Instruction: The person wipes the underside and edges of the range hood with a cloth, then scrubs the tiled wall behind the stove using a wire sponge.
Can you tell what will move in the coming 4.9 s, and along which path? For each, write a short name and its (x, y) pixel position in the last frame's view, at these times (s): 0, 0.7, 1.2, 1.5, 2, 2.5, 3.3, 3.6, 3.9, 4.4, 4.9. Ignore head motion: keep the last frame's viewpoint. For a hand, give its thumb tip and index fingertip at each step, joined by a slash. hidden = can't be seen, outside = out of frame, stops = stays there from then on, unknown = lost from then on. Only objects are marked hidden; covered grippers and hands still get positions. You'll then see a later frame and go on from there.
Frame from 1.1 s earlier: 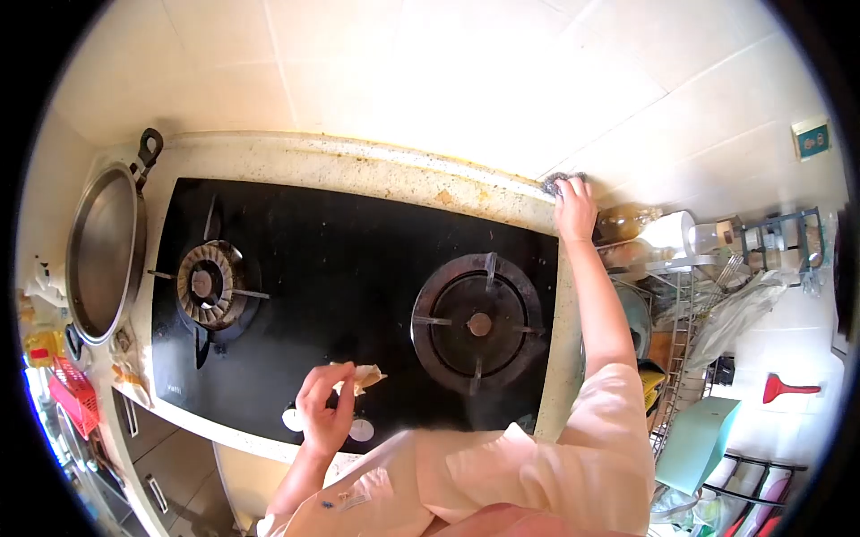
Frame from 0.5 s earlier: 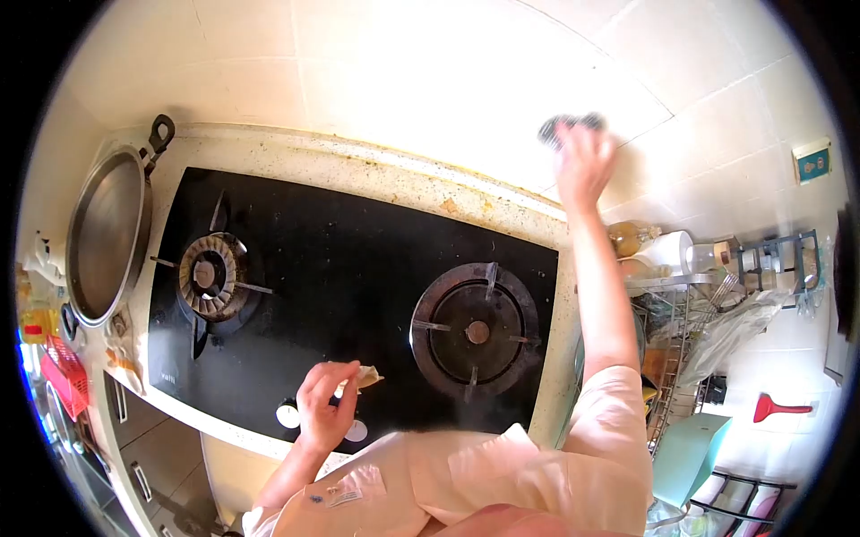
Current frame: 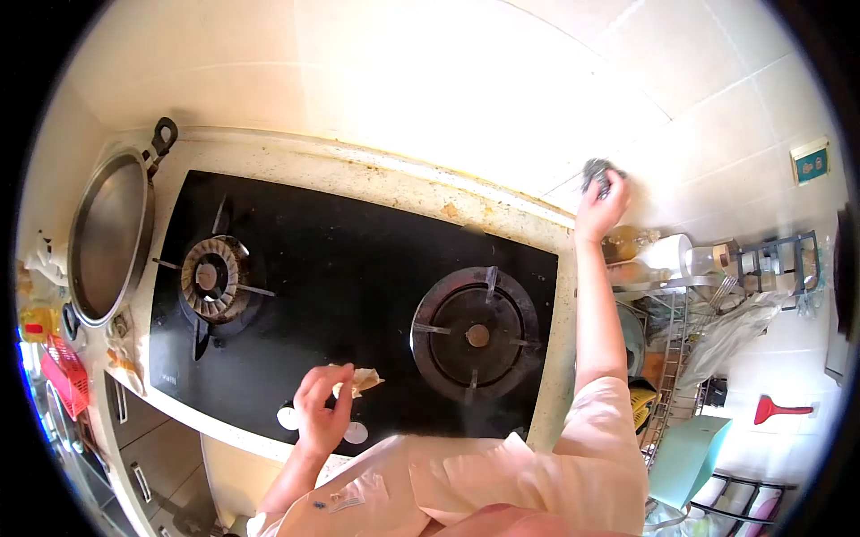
steel wire sponge: (599, 176) (549, 194) (544, 227) (582, 189) (552, 178) (577, 177) (585, 182) (587, 189) (569, 193) (540, 185) (550, 197)
left hand: (347, 382)/(349, 371) (375, 359)/(384, 348) (529, 249)/(556, 225) (566, 194)/(585, 185) (543, 181)/(555, 179) (566, 176)/(583, 174) (577, 177)/(580, 180) (578, 184)/(580, 186) (561, 189)/(564, 190) (534, 184)/(546, 182) (541, 197)/(549, 195)
right hand: (595, 182)/(605, 173) (551, 198)/(554, 190) (536, 247)/(533, 239) (552, 351)/(561, 334) (531, 455)/(532, 446) stops

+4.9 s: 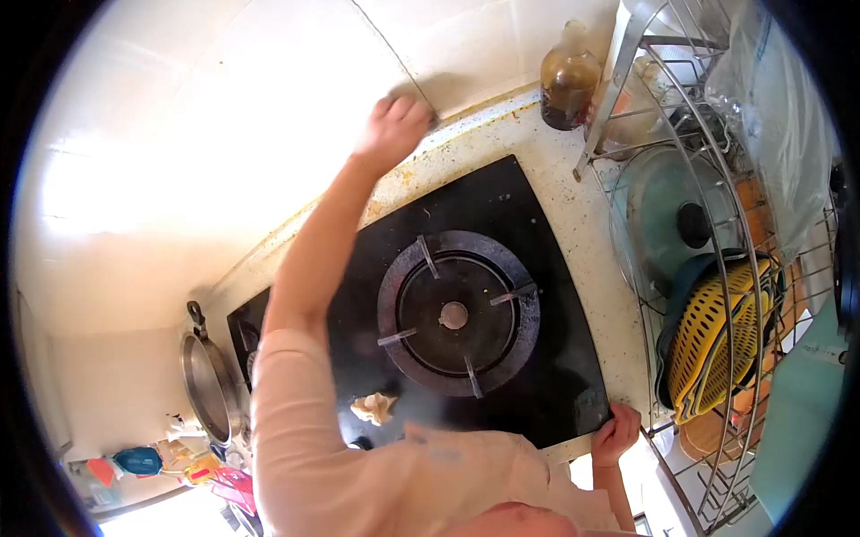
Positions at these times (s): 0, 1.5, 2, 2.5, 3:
steel wire sponge: (425, 117) (402, 61) (390, 136) (351, 140) (313, 166)
left hand: (414, 127)/(421, 117) (387, 69)/(393, 58) (380, 139)/(391, 129) (340, 141)/(348, 131) (308, 175)/(311, 163)

